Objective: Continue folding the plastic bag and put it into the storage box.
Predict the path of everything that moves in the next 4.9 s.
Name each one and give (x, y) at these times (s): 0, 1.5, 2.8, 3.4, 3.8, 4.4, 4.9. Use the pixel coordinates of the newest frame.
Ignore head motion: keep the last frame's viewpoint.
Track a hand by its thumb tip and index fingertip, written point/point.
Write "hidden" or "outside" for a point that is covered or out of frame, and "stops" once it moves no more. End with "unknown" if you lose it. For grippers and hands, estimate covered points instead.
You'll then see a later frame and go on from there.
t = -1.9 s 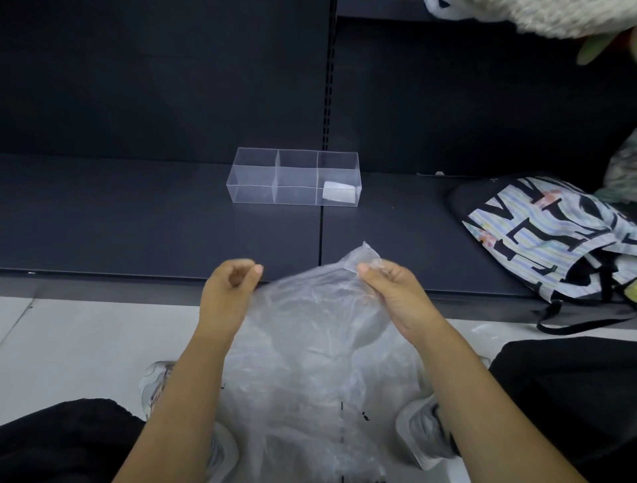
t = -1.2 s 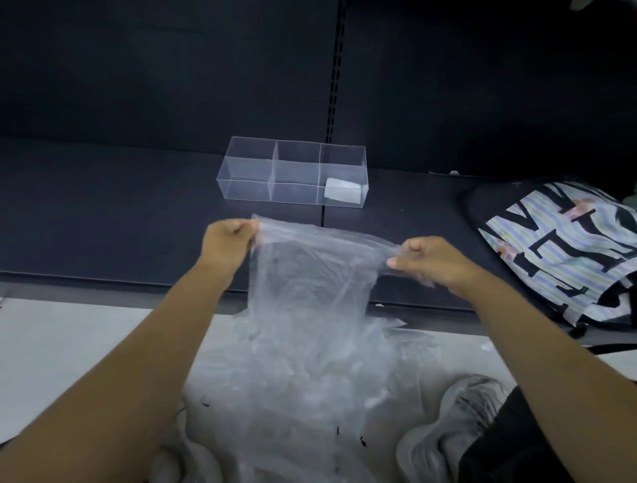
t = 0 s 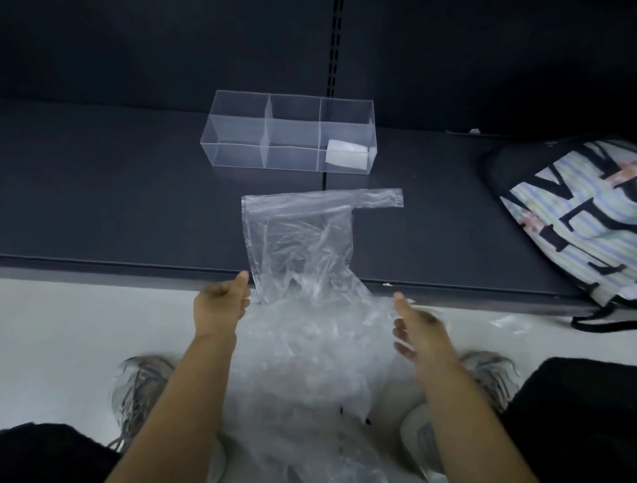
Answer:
translucent plastic bag: (302, 247) (324, 242) (306, 224) (310, 227) (309, 229) stops
left hand: (245, 271)/(248, 287) (300, 258)/(279, 227) (257, 209)/(252, 215) (285, 235)/(266, 207) (283, 243)/(258, 212) (321, 265)/(312, 227) (292, 274)/(313, 254)
right hand: (393, 296)/(391, 318) (358, 251)/(370, 222) (399, 195)/(402, 202) (351, 196)/(354, 184) (333, 219)/(343, 191) (353, 254)/(354, 249) (334, 270)/(334, 219)

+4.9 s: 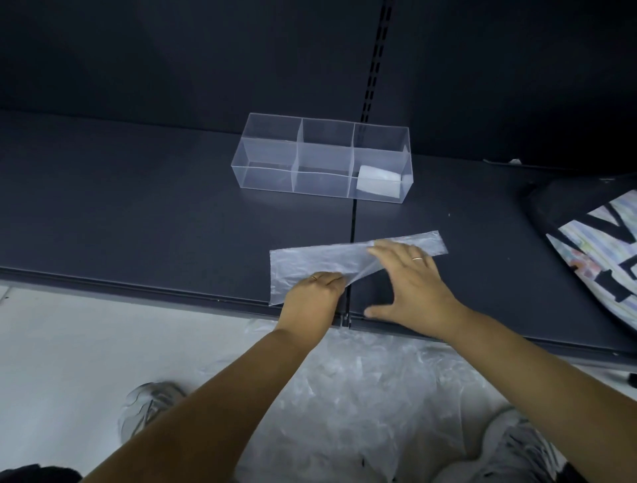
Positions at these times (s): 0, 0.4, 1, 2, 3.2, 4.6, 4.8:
translucent plastic bag: (333, 262) (340, 263) (349, 260) (353, 263) (333, 280) (330, 271) (328, 270)
left hand: (318, 308)/(342, 288) (290, 266)/(290, 267) (344, 286)/(326, 251) (338, 292)/(326, 252) (301, 243)/(303, 245) (335, 274)/(323, 245) (337, 285)/(316, 244)
right hand: (364, 307)/(366, 252) (383, 260)/(389, 266) (396, 258)/(392, 247) (439, 261)/(442, 263) (364, 293)/(366, 290) (334, 267)/(336, 269) (334, 272)/(341, 273)

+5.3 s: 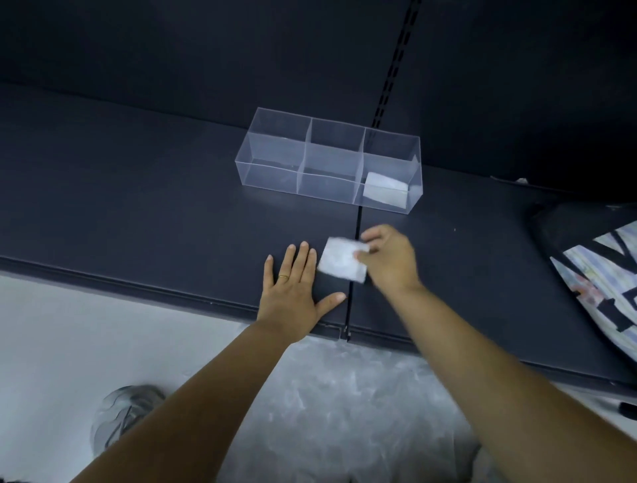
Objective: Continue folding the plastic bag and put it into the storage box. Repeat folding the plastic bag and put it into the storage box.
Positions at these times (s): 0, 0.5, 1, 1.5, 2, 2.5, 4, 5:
translucent plastic bag: (343, 259) (382, 189) (378, 192) (384, 191) stops
translucent plastic bag: hidden hidden hidden hidden (402, 425) (373, 418) (421, 426) (329, 298)
left hand: (339, 292)/(310, 245) (330, 275)/(310, 238) (328, 276)/(310, 241) (325, 281)/(310, 244) (394, 400)/(382, 400) (331, 354)/(332, 376) (261, 320)/(247, 355) (274, 258)/(279, 274)
right hand: (357, 255)/(360, 240) (398, 179)/(401, 170) (364, 171)/(380, 197) (365, 457)/(379, 409) (421, 347)/(424, 372) (454, 382)/(460, 406) (521, 353)/(528, 407) (418, 319)/(422, 277)

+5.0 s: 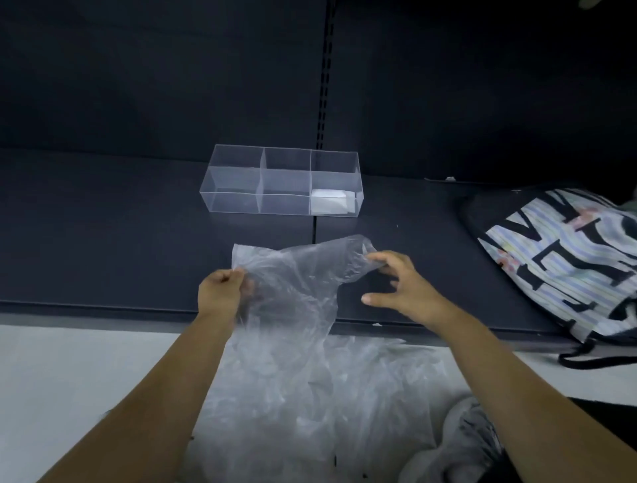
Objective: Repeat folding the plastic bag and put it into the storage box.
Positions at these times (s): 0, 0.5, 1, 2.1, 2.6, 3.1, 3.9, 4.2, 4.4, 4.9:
translucent plastic bag: (289, 294) (280, 281) (281, 279) (288, 285) (303, 284) (303, 285) (294, 276) (303, 276) (311, 280) (309, 281)
left hand: (239, 267)/(244, 280) (237, 238)/(237, 251) (224, 230)/(225, 245) (252, 318)/(253, 331) (237, 323)/(239, 340) (251, 321)/(251, 334) (242, 292)/(243, 281) (287, 269)/(269, 242) (278, 270)/(261, 243) (253, 343)/(270, 316)
right hand: (363, 299)/(361, 264) (372, 242)/(375, 261) (395, 225)/(392, 232) (401, 312)/(400, 295) (420, 298)/(413, 298) (433, 303)/(434, 300) (295, 271)/(305, 243) (306, 272)/(318, 246) (375, 270)/(389, 247) (308, 356)/(316, 312)

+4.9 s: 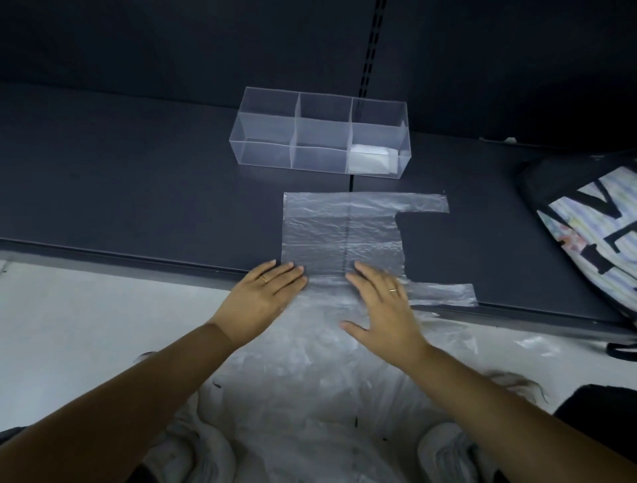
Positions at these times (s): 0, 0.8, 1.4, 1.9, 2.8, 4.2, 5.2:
translucent plastic bag: (343, 245) (330, 232) (335, 230) (328, 231) (340, 231) (345, 236) (359, 250)
left hand: (282, 305)/(300, 279) (277, 216)/(269, 218) (307, 220)/(308, 197) (314, 248)/(301, 209) (330, 263)/(327, 235) (335, 260)/(320, 226) (430, 299)/(410, 245)
right hand: (339, 323)/(349, 278) (434, 221)/(436, 227) (426, 206)/(441, 204) (348, 224)/(362, 197) (385, 248)/(386, 253) (345, 256)/(350, 224) (435, 264)/(437, 257)

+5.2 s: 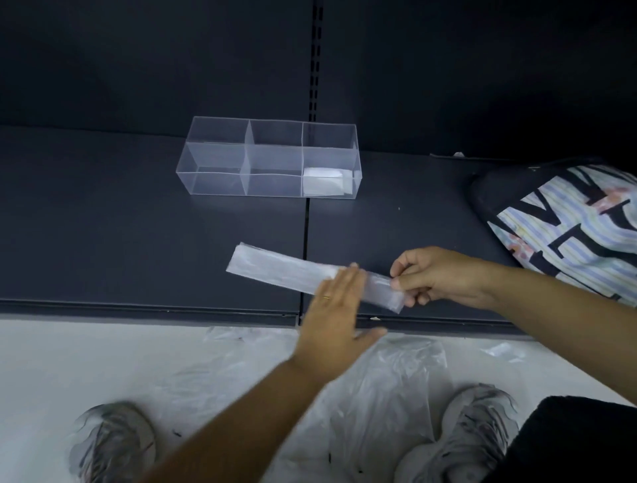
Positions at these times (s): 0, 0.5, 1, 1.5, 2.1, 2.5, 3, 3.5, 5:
translucent plastic bag: (314, 277) (302, 264) (306, 281) (294, 280) (294, 280) (289, 271) (286, 267) (283, 266) (323, 162)
left hand: (387, 323)/(364, 267) (321, 255)/(341, 250) (274, 247)/(283, 251) (319, 305)/(331, 310) (347, 320)/(319, 283) (307, 282)/(318, 277) (265, 254)/(270, 258) (284, 273)/(271, 241) (273, 257)/(269, 252)
right hand: (389, 286)/(390, 279) (350, 234)/(334, 275) (336, 287)/(337, 284) (333, 289)/(335, 285) (331, 292)/(334, 288) (337, 295)/(315, 263) (296, 265)/(301, 264) (284, 258)/(292, 262) (338, 155)/(344, 158)

